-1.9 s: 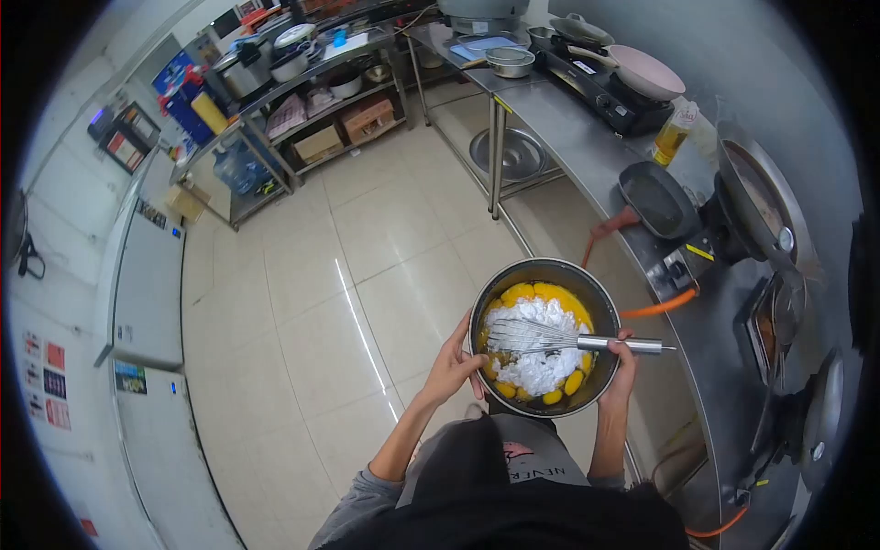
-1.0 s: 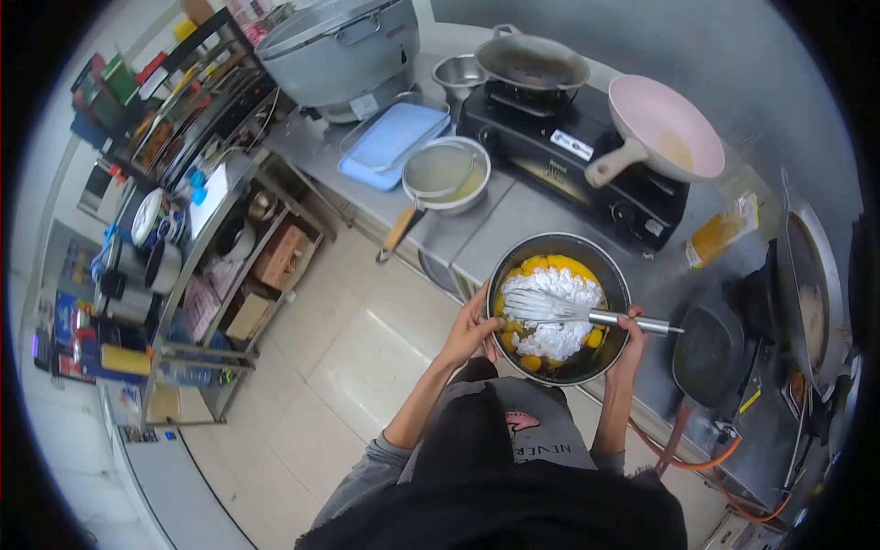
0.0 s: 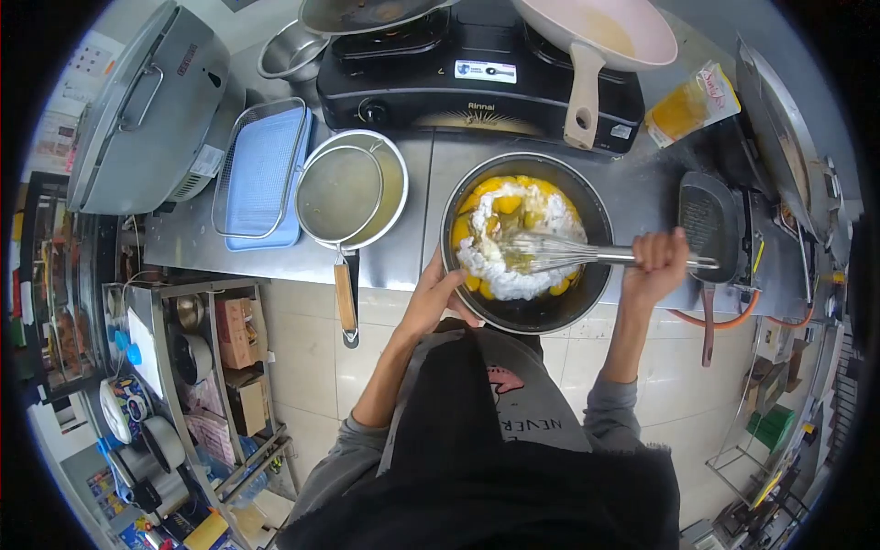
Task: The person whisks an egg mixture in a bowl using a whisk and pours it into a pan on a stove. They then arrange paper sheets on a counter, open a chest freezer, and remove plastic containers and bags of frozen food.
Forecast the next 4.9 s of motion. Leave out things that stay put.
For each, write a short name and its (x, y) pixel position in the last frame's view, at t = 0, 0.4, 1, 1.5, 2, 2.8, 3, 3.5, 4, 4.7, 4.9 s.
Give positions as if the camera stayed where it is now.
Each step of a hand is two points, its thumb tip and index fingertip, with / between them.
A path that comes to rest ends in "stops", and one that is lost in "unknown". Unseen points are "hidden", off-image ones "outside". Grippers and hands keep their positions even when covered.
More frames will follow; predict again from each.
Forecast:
dark metal mixing bowl: (527, 243) (526, 245) (523, 247) (527, 242) (525, 241) (483, 226) stops
steel balloon whisk: (600, 254) (581, 265) (609, 258) (602, 263) (589, 269) (561, 244) (550, 250) (554, 250) (550, 243) (556, 234) (560, 215)
left hand: (464, 268)/(463, 234) (464, 273)/(458, 234) (463, 278)/(461, 237) (466, 272)/(463, 234) (459, 266)/(459, 231) (443, 282)/(428, 253) (456, 290)/(434, 259) (453, 295)/(427, 260) (448, 294)/(422, 260) stops
right hand: (690, 233)/(676, 261) (664, 227)/(658, 259) (687, 254)/(674, 280) (675, 260)/(664, 283) (678, 248)/(663, 273) (624, 198)/(628, 228) (617, 201)/(620, 230) (636, 203)/(633, 235) (606, 189)/(610, 215) (626, 190)/(625, 217) (647, 190)/(643, 216)

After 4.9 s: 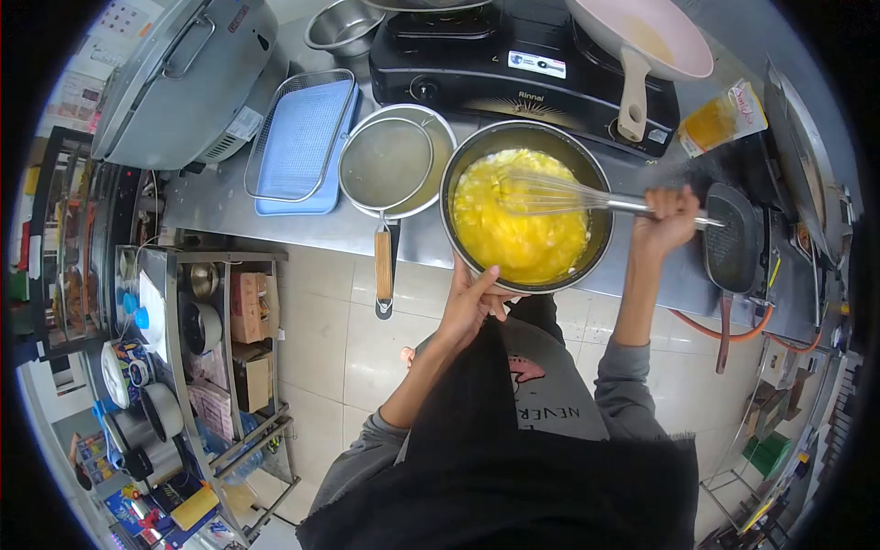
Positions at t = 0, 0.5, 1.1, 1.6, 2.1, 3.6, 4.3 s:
steel balloon whisk: (605, 202) (606, 203) (589, 230) (594, 226) (599, 223) (594, 222) (605, 200)
right hand: (687, 186)/(681, 210) (688, 191)/(681, 215) (679, 183)/(675, 212) (650, 178)/(655, 207) (651, 173)/(658, 203) (644, 178)/(649, 201) (696, 182)/(690, 203)

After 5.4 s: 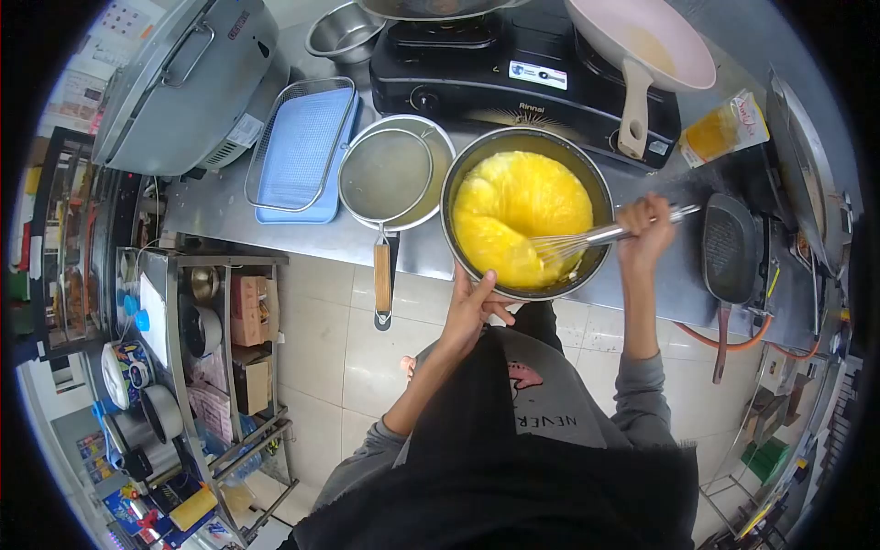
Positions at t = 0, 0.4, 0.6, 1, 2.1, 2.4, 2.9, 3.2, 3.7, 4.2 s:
dark metal mixing bowl: (527, 213) (526, 213) (528, 214) (528, 213) (527, 212) (527, 212) (513, 217) (513, 221) (517, 221) (511, 230)
steel balloon whisk: (600, 235) (613, 212) (617, 214) (597, 235) (600, 236) (595, 238) (602, 227) (577, 232) stops
left hand: (493, 270)/(472, 242) (492, 274)/(468, 246) (492, 270)/(470, 241) (490, 270)/(470, 242) (491, 270)/(475, 242) (492, 270)/(477, 244) (488, 275)/(463, 242) (485, 282)/(461, 245) (488, 287)/(469, 243) (484, 295)/(469, 246)
right hand: (669, 192)/(667, 220) (671, 201)/(667, 227) (686, 203)/(681, 228) (647, 196)/(648, 222) (671, 198)/(667, 224) (663, 196)/(663, 225) (671, 198)/(658, 204) (666, 197)/(652, 197) (660, 196)/(643, 204) (644, 190)/(633, 206)

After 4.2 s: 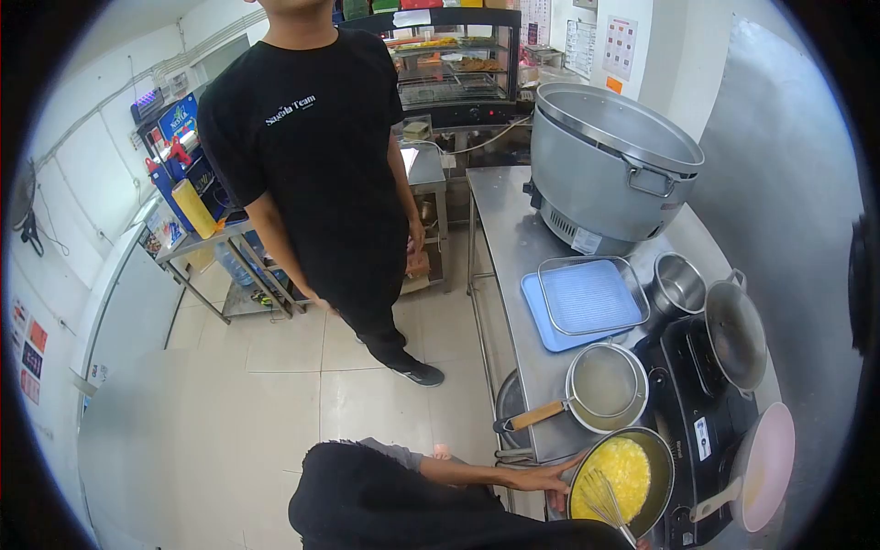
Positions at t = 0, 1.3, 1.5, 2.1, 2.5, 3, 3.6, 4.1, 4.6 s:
steel balloon whisk: (620, 525) (620, 533) (634, 533) (627, 536) (618, 530) (630, 538) (657, 531) (656, 530) (645, 526)
left hand: (577, 491)/(588, 465) (567, 497)/(586, 453) (572, 488)/(583, 449) (572, 472)/(589, 443) (570, 478)/(588, 446) stops
right hand: (671, 539)/(658, 540) outside outside outside outside (678, 547)/outside (694, 518)/(684, 536) (700, 523)/(686, 541) outside

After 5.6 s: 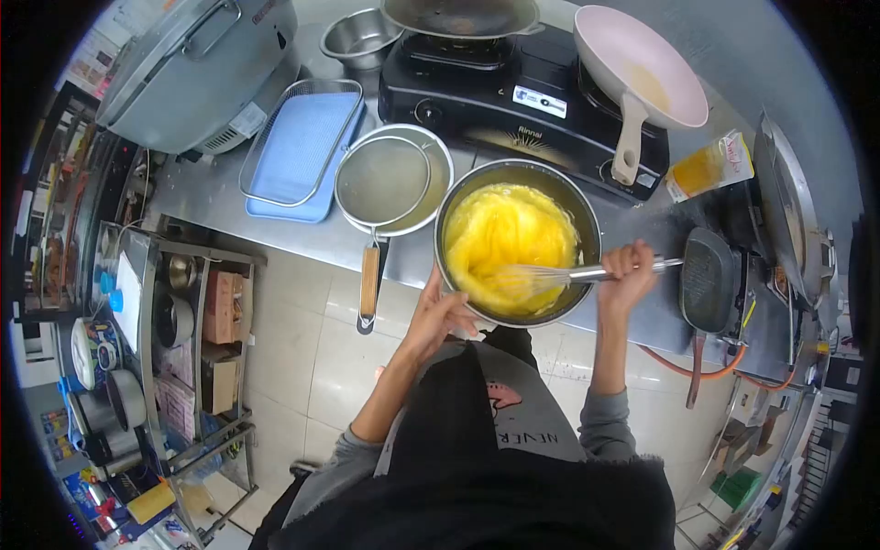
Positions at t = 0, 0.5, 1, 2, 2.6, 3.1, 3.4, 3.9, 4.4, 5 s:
dark metal mixing bowl: (517, 243) (520, 238) (522, 239) (524, 250) (524, 250) (524, 250) (519, 242) (518, 225) (516, 228) (508, 230)
steel balloon whisk: (580, 274) (617, 251) (589, 277) (582, 297) (605, 331) (595, 297) (580, 267) (603, 243) (572, 277) (581, 260)
left hand: (462, 295)/(444, 252) (467, 288)/(448, 252) (456, 307)/(446, 284) outside (437, 492)/(418, 483) (509, 359)/(504, 341) (470, 303)/(457, 291) (460, 281)/(440, 231) (443, 259)/(441, 211) (439, 275)/(434, 225)
right hand: (642, 238)/(639, 264) (705, 250)/(691, 272) (660, 260)/(655, 278) (607, 243)/(616, 269) (636, 283)/(637, 299) (634, 248)/(629, 265) (609, 221)/(622, 241) (685, 248)/(671, 266) (644, 267)/(633, 287) (660, 271)/(643, 292)

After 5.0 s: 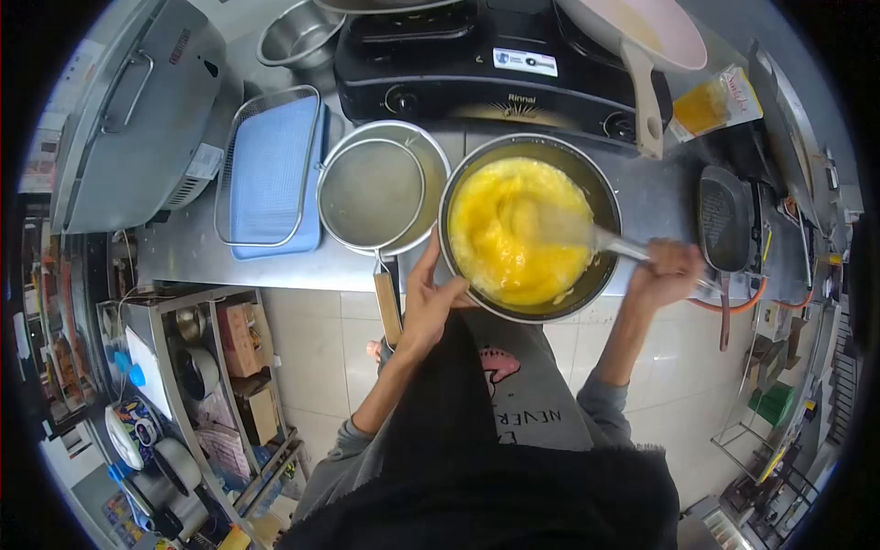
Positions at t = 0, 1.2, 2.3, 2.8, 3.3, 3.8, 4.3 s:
dark metal mixing bowl: (529, 228) (525, 227) (525, 232) (507, 235) stops
steel balloon whisk: (610, 243) (608, 247) (597, 250) (575, 263) (586, 260) (593, 252) (606, 254)
mesh strainer with wooden handle: (371, 194) (342, 187) stops
white saucepan with black handle: (386, 187) (357, 184) stops
left hand: (463, 293)/(444, 236) (321, 265)/(363, 279) (474, 299)/(431, 249) (450, 294)/(415, 241) (439, 302)/(407, 248) stops
right hand: (695, 247)/(680, 271) (703, 230)/(692, 258) (660, 219)/(652, 245) (666, 225)/(660, 244) (656, 207)/(653, 227) (659, 200)/(661, 231) (650, 202)/(660, 238)

